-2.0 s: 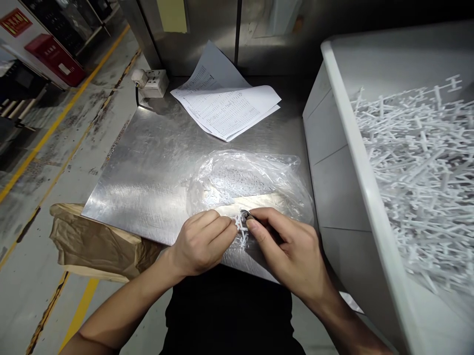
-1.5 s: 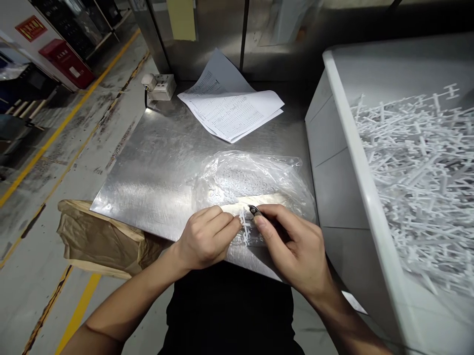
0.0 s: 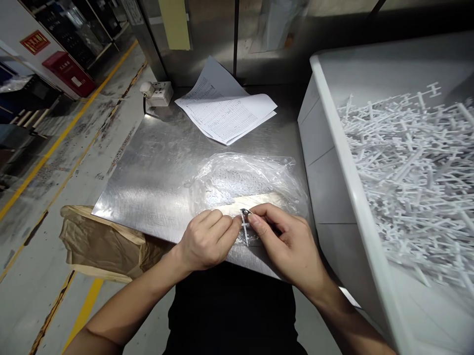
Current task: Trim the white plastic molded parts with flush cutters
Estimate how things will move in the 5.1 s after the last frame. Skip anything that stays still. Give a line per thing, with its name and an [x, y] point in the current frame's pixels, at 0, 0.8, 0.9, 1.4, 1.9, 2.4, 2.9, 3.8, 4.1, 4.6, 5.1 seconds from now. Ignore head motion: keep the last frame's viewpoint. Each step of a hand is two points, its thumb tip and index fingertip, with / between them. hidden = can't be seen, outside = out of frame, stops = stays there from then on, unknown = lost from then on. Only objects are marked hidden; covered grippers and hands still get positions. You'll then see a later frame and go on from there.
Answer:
small metal flush cutters: [248, 214] [251, 218] [251, 218] [248, 219] [245, 223] [244, 225] [245, 220] [250, 210] stops
white plastic molded sprue: [244, 227] [232, 216] [233, 216] [234, 215] [234, 214] [233, 213] [232, 210] [241, 222] [242, 222] stops
left hand: [236, 222]/[240, 223] [226, 215]/[232, 221] [227, 215]/[232, 221] [228, 214]/[228, 225] [227, 212]/[227, 222] [226, 212]/[224, 225] [230, 213]/[229, 217] [231, 224]/[233, 232] [228, 223]/[233, 234] [229, 226]/[236, 235] [229, 226]/[238, 233]
right hand: [250, 214]/[249, 225] [253, 221]/[246, 220] [252, 221]/[245, 222] [252, 220]/[246, 222] [250, 226]/[245, 227] [248, 228]/[242, 229] [249, 219]/[248, 230] [254, 213]/[250, 217] stops

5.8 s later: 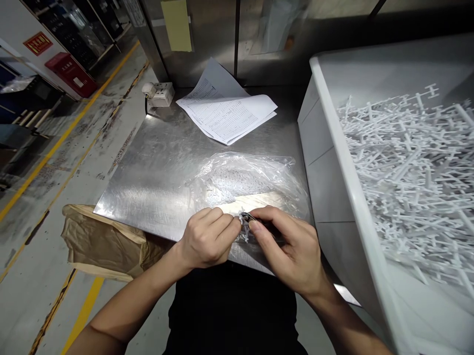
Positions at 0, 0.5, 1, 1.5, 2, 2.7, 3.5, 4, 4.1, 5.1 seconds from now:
small metal flush cutters: [248, 218] [246, 218] [247, 215] [256, 211] [266, 211] [254, 211] [252, 216] [281, 217] [280, 215] [255, 217]
white plastic molded sprue: [244, 227] [244, 228] [246, 227] [246, 223] [211, 219] [141, 126] [126, 122] [229, 185] [230, 184] [221, 213]
left hand: [230, 224]/[235, 232] [235, 225]/[235, 233] [234, 226]/[239, 229] [235, 223]/[238, 225] [200, 218]/[205, 216] [147, 129]/[142, 129] [134, 121]/[128, 125] [225, 189]/[225, 197] [222, 183]/[223, 190] [219, 216]/[228, 217]
right hand: [252, 221]/[248, 221] [251, 219]/[247, 223] [252, 214]/[249, 223] [259, 214]/[256, 214] [265, 216]/[264, 209] [253, 217]/[255, 209] [253, 220]/[250, 216] [280, 223]/[277, 214] [280, 223]/[278, 215] [255, 222]/[249, 217]

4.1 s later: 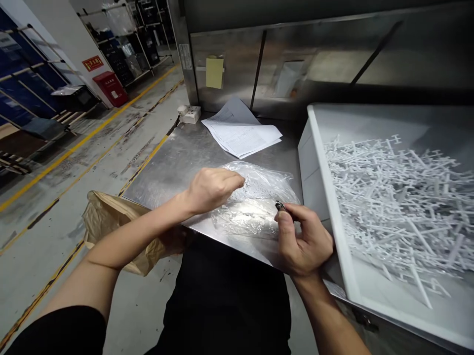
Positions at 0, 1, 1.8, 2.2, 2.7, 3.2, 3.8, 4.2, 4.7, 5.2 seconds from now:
small metal flush cutters: [280, 207] [261, 209] [254, 214] [253, 213] stops
white plastic molded sprue: [244, 182] [235, 204] [238, 207] [240, 209] stops
left hand: [239, 180]/[237, 187] [233, 205]/[240, 207] [237, 206]/[235, 214] [237, 207]/[231, 218] [236, 209]/[237, 215] [235, 206]/[236, 213] [236, 205]/[237, 209] [236, 205]/[236, 212] stops
right hand: [280, 214]/[279, 207] [261, 214]/[257, 208] [254, 217]/[250, 214] [255, 217]/[250, 214] [255, 216]/[250, 214] [255, 211]/[252, 217] [255, 214]/[252, 215] [253, 217]/[250, 216] [253, 215]/[249, 216] [254, 210]/[252, 222]

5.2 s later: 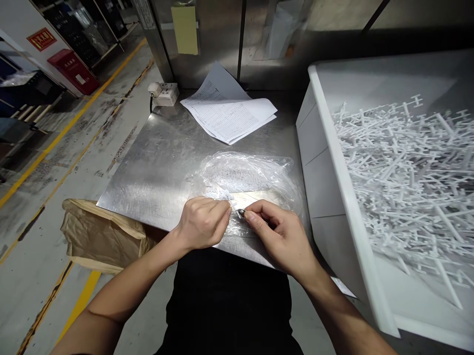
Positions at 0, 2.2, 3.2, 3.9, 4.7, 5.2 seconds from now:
small metal flush cutters: [242, 213] [259, 213] [242, 207] [263, 200] [250, 204] [252, 205]
white plastic molded sprue: hidden hidden hidden [232, 198] [241, 213] [243, 216]
right hand: [247, 210]/[246, 223] [246, 217]/[245, 206] [232, 212]/[240, 203] [260, 207]/[259, 201] [251, 209]/[249, 208] [252, 212]/[250, 210]

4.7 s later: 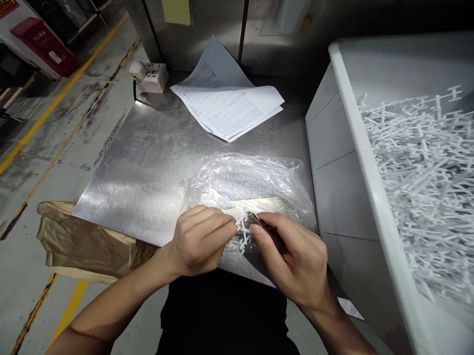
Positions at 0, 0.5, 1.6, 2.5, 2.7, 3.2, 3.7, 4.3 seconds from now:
small metal flush cutters: [254, 219] [256, 221] [253, 226] [251, 229] [251, 224] [263, 219] [269, 229] [269, 231]
white plastic molded sprue: [243, 230] [245, 233] [246, 237] [245, 242] [248, 238] [248, 231] [241, 236] [250, 227]
left hand: [226, 226]/[238, 234] [228, 229]/[239, 239] [229, 230]/[240, 237] [236, 234]/[239, 238] [237, 235]/[242, 234] [232, 230]/[247, 226] [234, 231]/[235, 229] [226, 223]/[222, 199]
right hand: [255, 226]/[253, 225] [256, 229]/[254, 228] [256, 231]/[252, 235] [255, 234]/[252, 240] [255, 228]/[254, 236] [265, 225]/[262, 231] [268, 238]/[265, 227] [259, 237]/[265, 226]

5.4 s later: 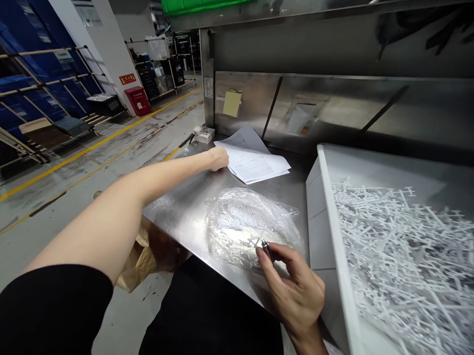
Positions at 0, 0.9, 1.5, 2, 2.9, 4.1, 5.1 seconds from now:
small metal flush cutters: [267, 249] [267, 245] [262, 243] [267, 242] [260, 240] [259, 244] [257, 247]
white plastic molded sprue: [255, 244] [249, 239] [256, 239] [250, 230] [244, 232] [249, 237] [247, 234]
right hand: [260, 249]/[264, 245] [261, 244]/[266, 241] [259, 245]/[261, 243] [261, 245]/[264, 238] [258, 243]/[256, 239] [259, 242]/[255, 249] [255, 250]/[254, 250]

